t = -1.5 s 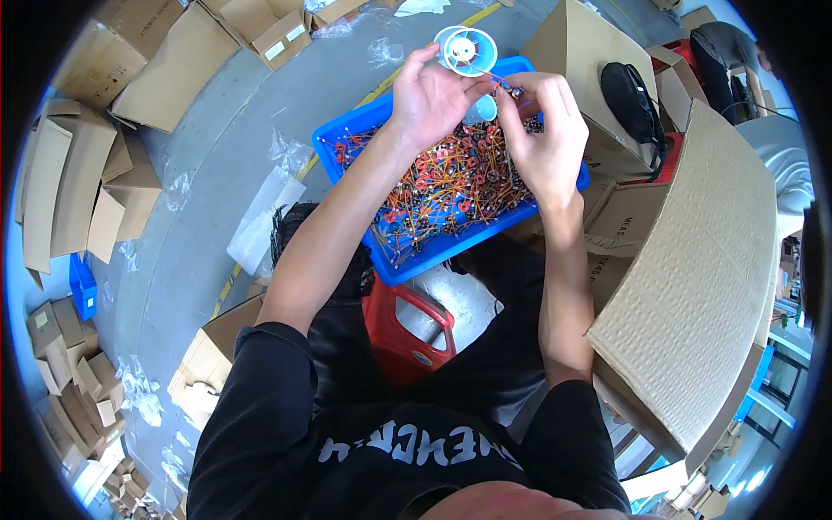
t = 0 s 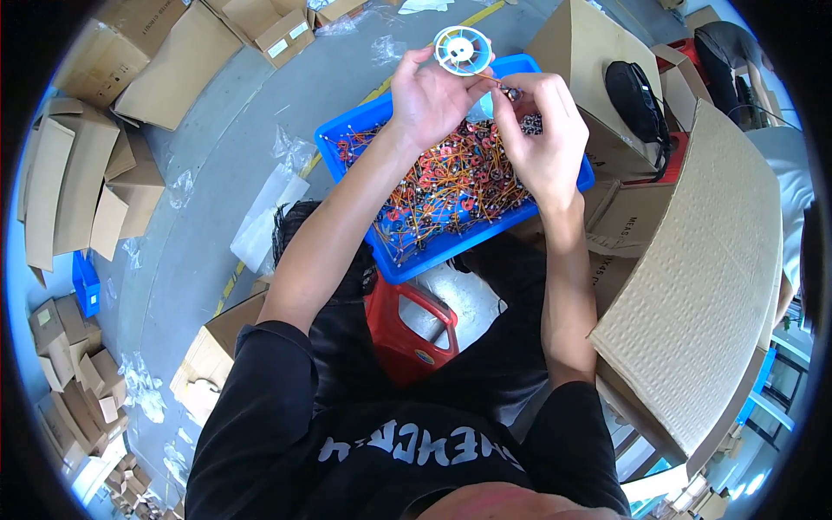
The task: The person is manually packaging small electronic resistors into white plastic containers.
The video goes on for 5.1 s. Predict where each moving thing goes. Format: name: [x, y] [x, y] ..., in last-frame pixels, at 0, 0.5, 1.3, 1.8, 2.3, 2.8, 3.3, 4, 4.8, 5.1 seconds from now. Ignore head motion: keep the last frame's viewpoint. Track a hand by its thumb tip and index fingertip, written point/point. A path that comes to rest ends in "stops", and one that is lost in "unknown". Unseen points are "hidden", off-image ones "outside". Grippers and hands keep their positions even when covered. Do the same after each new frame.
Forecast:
white plastic cylindrical housing: [463, 51] [465, 53] [483, 68] [471, 70] [468, 71] [457, 81] [466, 77] [471, 90] [477, 84] [465, 80]
small component with orange wires: [508, 91] [511, 89] [511, 78] [498, 76] [495, 77] [482, 88] [493, 82] [490, 90] [487, 88] [481, 83]
left hand: [423, 45]/[483, 41] [428, 46]/[486, 42] [455, 48]/[502, 50] [457, 49]/[494, 53] [447, 43]/[500, 57] [437, 48]/[486, 64] [439, 44]/[490, 61] [453, 54]/[497, 78] [455, 50]/[499, 55] [440, 47]/[487, 57]
right hand: [499, 95]/[508, 86] [499, 93]/[511, 84] [508, 81]/[524, 72] [493, 87]/[508, 70] [495, 87]/[508, 67] [482, 95]/[503, 73] [497, 84]/[510, 72] [501, 82]/[508, 82] [497, 83]/[508, 96] [495, 86]/[501, 82]

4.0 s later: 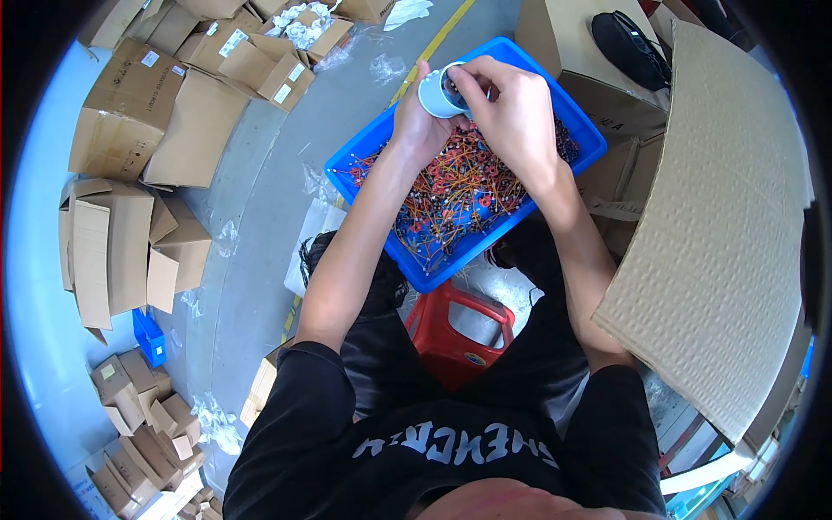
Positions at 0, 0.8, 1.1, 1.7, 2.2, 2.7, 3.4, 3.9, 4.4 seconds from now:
white plastic cylindrical housing: [445, 91] [445, 85] [436, 83] [432, 92] [432, 96] [432, 100] [426, 97] [437, 101] [450, 79]
small component with orange wires: [454, 87] [451, 86] [442, 83] [438, 94] [432, 98] [430, 100] [424, 98] [437, 103] [450, 83]
left hand: [416, 63]/[465, 72] [411, 60]/[457, 48] [400, 61]/[449, 54] [404, 64]/[444, 62] [408, 67]/[445, 69] [411, 66]/[449, 76] [408, 63]/[442, 75] [412, 61]/[427, 69] [460, 92]/[441, 63]
right hand: [460, 76]/[470, 73] [456, 78]/[475, 86] [455, 81]/[462, 75] [452, 97]/[449, 85] [443, 100]/[440, 89] [449, 104]/[443, 95] [442, 104]/[440, 95] [432, 107]/[445, 75] [453, 85]/[463, 58]

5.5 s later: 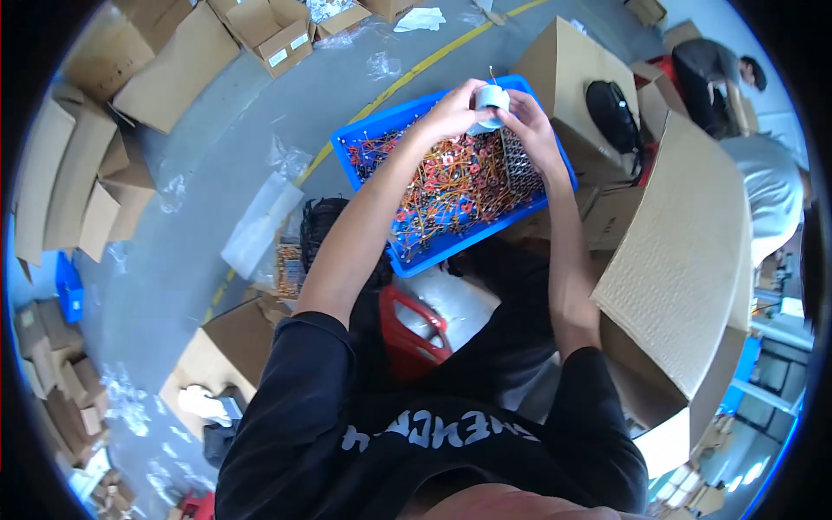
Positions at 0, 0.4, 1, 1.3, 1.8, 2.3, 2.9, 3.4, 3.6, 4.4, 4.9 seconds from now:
white plastic cylindrical housing: [491, 103] [474, 108] [506, 124] [519, 147] [551, 160] stops
white plastic cylindrical housing: [480, 126] [480, 126] [480, 126] [480, 126] [477, 120] [501, 104] [524, 130] [523, 113] [492, 88] [402, 57] [436, 57]
small component with orange wires: [493, 78] [470, 73] [509, 99] [520, 146] hidden hidden hidden hidden hidden hidden hidden
small component with orange wires: hidden hidden hidden hidden hidden hidden [508, 101] [517, 80] [489, 52] [450, 76] [464, 84]
left hand: [490, 106]/[490, 93] [477, 86]/[477, 87] [488, 112]/[489, 107] [466, 142]/[460, 140] [452, 134]/[450, 129] [447, 124]/[442, 119] [502, 102]/[497, 97] [466, 60]/[454, 53] [469, 60]/[497, 69] [370, 32]/[410, 47] [401, 27]/[436, 38]
right hand: [500, 112]/[504, 93] [475, 121]/[488, 84] [507, 126]/[517, 110] [522, 140]/[528, 143] [470, 132]/[480, 121] [497, 103]/[504, 100] [513, 103]/[519, 101] [515, 90]/[522, 87] [487, 60]/[493, 60] [438, 76]/[451, 72] [453, 82]/[466, 79]

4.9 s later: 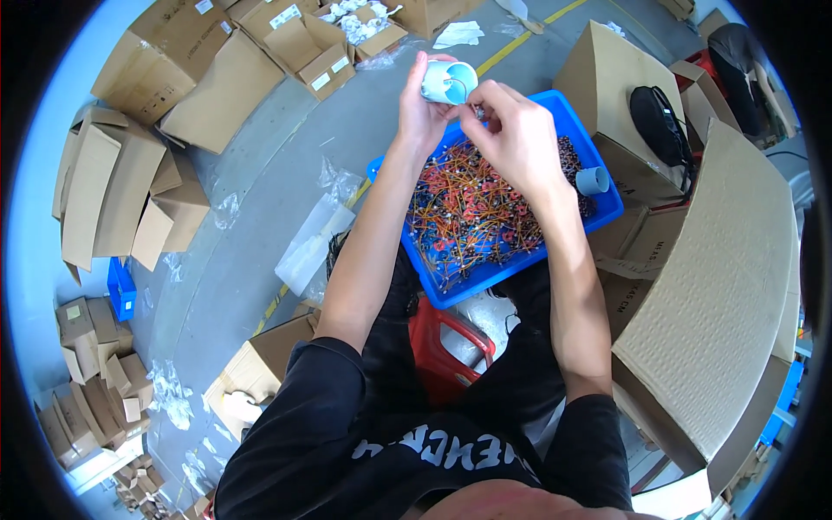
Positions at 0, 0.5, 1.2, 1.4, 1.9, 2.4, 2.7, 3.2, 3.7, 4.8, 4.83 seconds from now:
white plastic cylindrical housing: [449, 83] [490, 84] [481, 97] [475, 98] [477, 103] [489, 106] [480, 104] [474, 102] [473, 107] [482, 114] [482, 115]
small component with orange wires: [478, 110] [519, 99] [499, 102] [495, 100] [494, 106] [510, 112] [496, 109] [495, 107] [492, 111] stops
left hand: [412, 53]/[451, 60] [454, 60]/[507, 69] [462, 70]/[509, 69] [460, 77]/[503, 73] [457, 81]/[497, 83] [471, 77]/[518, 93] [460, 79]/[505, 90] [461, 76]/[506, 88] [457, 79]/[496, 87] [453, 73]/[510, 93] [452, 73]/[507, 93]
right hand: [466, 110]/[481, 105] [505, 102]/[520, 96] [495, 111]/[509, 105] [488, 110]/[501, 101] [496, 115]/[500, 110] [511, 102]/[515, 107] [505, 100]/[516, 99] [497, 123]/[498, 108] [497, 122]/[496, 108] [480, 124]/[496, 99] [483, 123]/[500, 98]

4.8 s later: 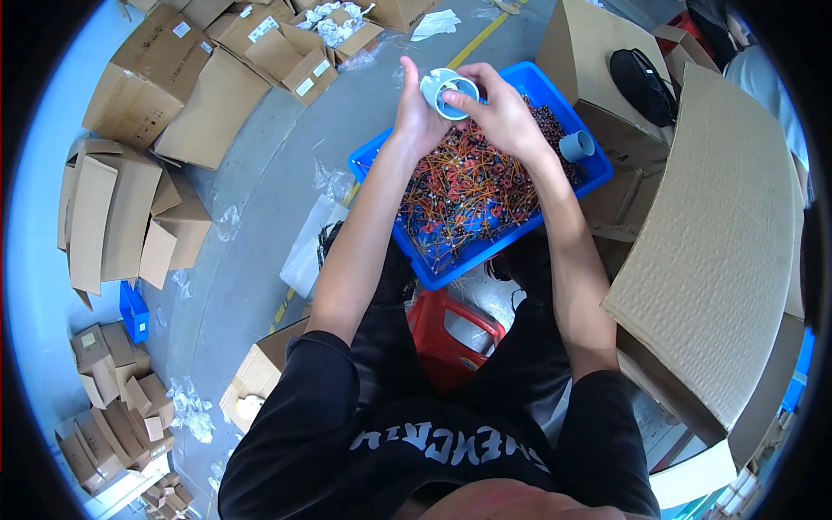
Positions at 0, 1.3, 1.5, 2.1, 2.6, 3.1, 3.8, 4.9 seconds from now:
white plastic cylindrical housing: [450, 94] [489, 91] [500, 91] [556, 115] [554, 109] stops
small component with orange wires: [449, 90] [467, 78] [481, 80] hidden hidden hidden hidden hidden
left hand: [411, 56]/[470, 68] [460, 72]/[451, 65] [472, 78]/[466, 73] [490, 122]/[489, 117] [467, 164]/[474, 139] [445, 157]/[454, 144] [451, 154]/[452, 150] [469, 167]/[468, 162]
right hand: [445, 99]/[461, 73] [480, 97]/[496, 73] [494, 93]/[513, 76] [556, 109]/[576, 117] outside [711, 375]/[717, 356] [710, 377]/[717, 344] [501, 122]/[524, 96]

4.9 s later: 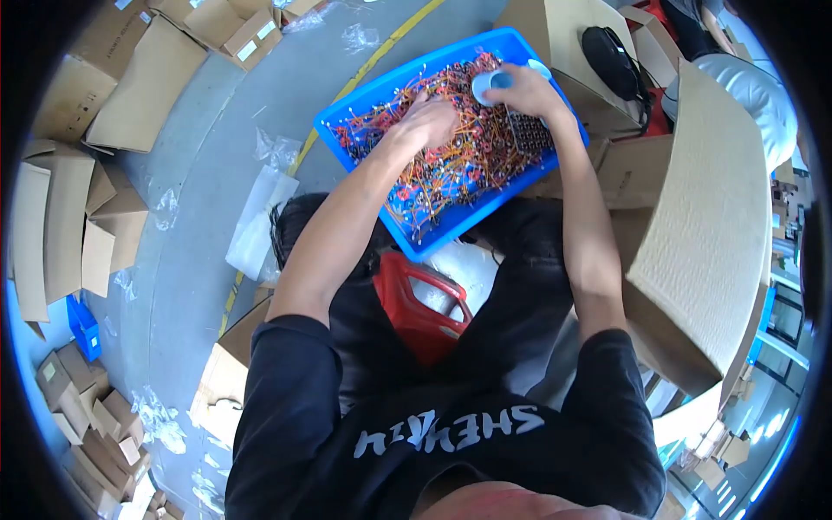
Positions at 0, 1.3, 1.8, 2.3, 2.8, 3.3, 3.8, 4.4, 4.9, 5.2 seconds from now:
white plastic cylindrical housing: [491, 87] [458, 112] [462, 36] [446, 6] [399, 2] [422, 12] [434, 15] [437, 24] [447, 38] [432, 39]
small component with orange wires: hidden [516, 66] [532, 24] outside [465, 20] [465, 25] [480, 23] [476, 32] [472, 38] [448, 37]
left hand: [444, 128]/[442, 123] [451, 120]/[450, 83] [488, 58]/[454, 13] [433, 1]/outside outside [411, 6]/outside [438, 16]/[454, 1] [417, 3]/[460, 0] [434, 8]/[477, 9] [416, 16]/[459, 16]
right hand: [486, 85]/[507, 61] [517, 67]/[519, 61] [527, 32]/[524, 32] outside/[485, 2] [451, 25]/[459, 25] [455, 32]/[466, 25] [474, 32]/[489, 16] [475, 35]/[479, 39] [471, 42]/[479, 49] [467, 48]/[467, 44]

